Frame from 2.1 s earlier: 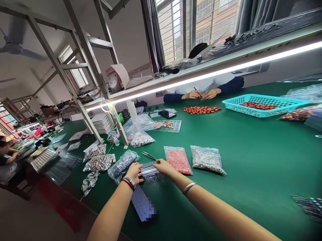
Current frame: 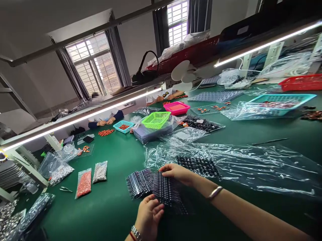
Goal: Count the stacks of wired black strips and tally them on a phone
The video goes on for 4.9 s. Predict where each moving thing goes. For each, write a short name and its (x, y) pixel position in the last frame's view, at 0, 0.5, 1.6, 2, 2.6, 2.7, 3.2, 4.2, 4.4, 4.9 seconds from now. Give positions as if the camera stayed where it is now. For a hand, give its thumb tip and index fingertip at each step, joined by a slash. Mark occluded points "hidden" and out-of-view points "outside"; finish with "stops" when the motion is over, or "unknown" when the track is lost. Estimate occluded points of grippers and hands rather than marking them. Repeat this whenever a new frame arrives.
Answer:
stack of wired black strips: (165, 189) (171, 194) (165, 188) (136, 193) (103, 210) (103, 209) (103, 210) (107, 215) (107, 215) (106, 211)
left hand: (158, 201)/(155, 196) (167, 206)/(163, 202) (158, 181)/(155, 179) (126, 182)/(133, 182) (95, 196)/(103, 204) (95, 197)/(103, 204) (95, 199)/(103, 207) (100, 201)/(107, 209) (100, 200)/(107, 208) (100, 197)/(107, 202)
right hand: (163, 176)/(160, 173) (177, 206)/(160, 178) (174, 201)/(158, 173) (134, 209)/(129, 175) (102, 193)/(103, 198) (102, 194)/(104, 199) (103, 194)/(104, 199) (105, 197)/(107, 203) (105, 197)/(107, 203) (103, 191)/(106, 196)

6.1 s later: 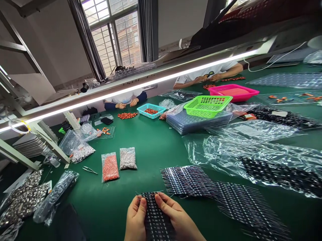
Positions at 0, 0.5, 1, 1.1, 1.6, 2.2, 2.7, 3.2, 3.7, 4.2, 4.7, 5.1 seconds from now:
stack of wired black strips: (156, 216) (155, 217) (154, 222) (153, 223) (153, 217) (151, 218) (149, 221) (135, 228) (135, 218) (136, 207) (138, 210) (136, 204)
left hand: (146, 197)/(151, 200) (142, 193)/(145, 200) (143, 196)/(144, 209) (143, 197)/(144, 209) (142, 202)/(147, 206) (141, 201)/(146, 206) (141, 205)/(145, 210) (125, 213)/(131, 217) (127, 206)/(132, 209) (131, 201)/(135, 202) (132, 203)/(135, 202) (132, 203)/(137, 203)
right hand: (154, 194)/(152, 195) (153, 194)/(151, 199) (152, 199)/(151, 203) (152, 199)/(150, 203) (153, 196)/(149, 196) (150, 202)/(146, 205) (149, 208)/(148, 210) unknown

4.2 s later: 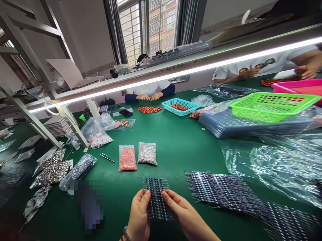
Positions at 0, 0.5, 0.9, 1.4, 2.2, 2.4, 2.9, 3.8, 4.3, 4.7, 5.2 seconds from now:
left hand: (151, 191)/(154, 193) (152, 193)/(154, 193) (153, 194)/(156, 194) (153, 196)/(156, 199) (154, 199)/(155, 201) (152, 195)/(154, 198) (155, 196)/(156, 196) (156, 197)/(154, 192) (155, 198)/(154, 194) (156, 200)/(154, 197) (156, 199)/(156, 197)
right hand: (161, 192)/(155, 195) (161, 193)/(156, 194) (161, 190)/(156, 192) (161, 195)/(156, 198) (159, 196)/(157, 201) (160, 192)/(157, 198) (161, 194)/(158, 197) (163, 205)/(156, 193) (162, 206)/(155, 197) stops

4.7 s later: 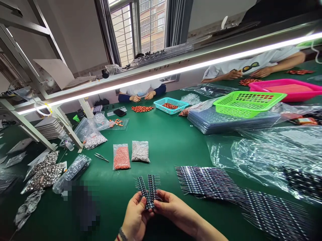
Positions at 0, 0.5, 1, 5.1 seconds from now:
stack of wired black strips: (148, 191) (151, 191) (151, 191) (239, 180)
left hand: (148, 196)/(147, 194) (148, 195)/(148, 194) (149, 195)/(150, 195) (203, 173)/(186, 164)

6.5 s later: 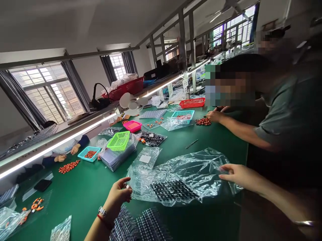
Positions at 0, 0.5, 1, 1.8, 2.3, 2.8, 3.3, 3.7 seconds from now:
large clear plastic bag with black pieces: (180, 181) (175, 172) (176, 174) (171, 173) (150, 160) (151, 158) (152, 162) (152, 162)
small clear bag with white label: (146, 159) (146, 159) (149, 150) (102, 180) (61, 194) stops
left hand: (133, 191)/(131, 179) (135, 193)/(134, 179) (149, 164)/(149, 161) (114, 193)/(119, 182) (145, 183)/(142, 174) (138, 175)/(136, 169) outside outside

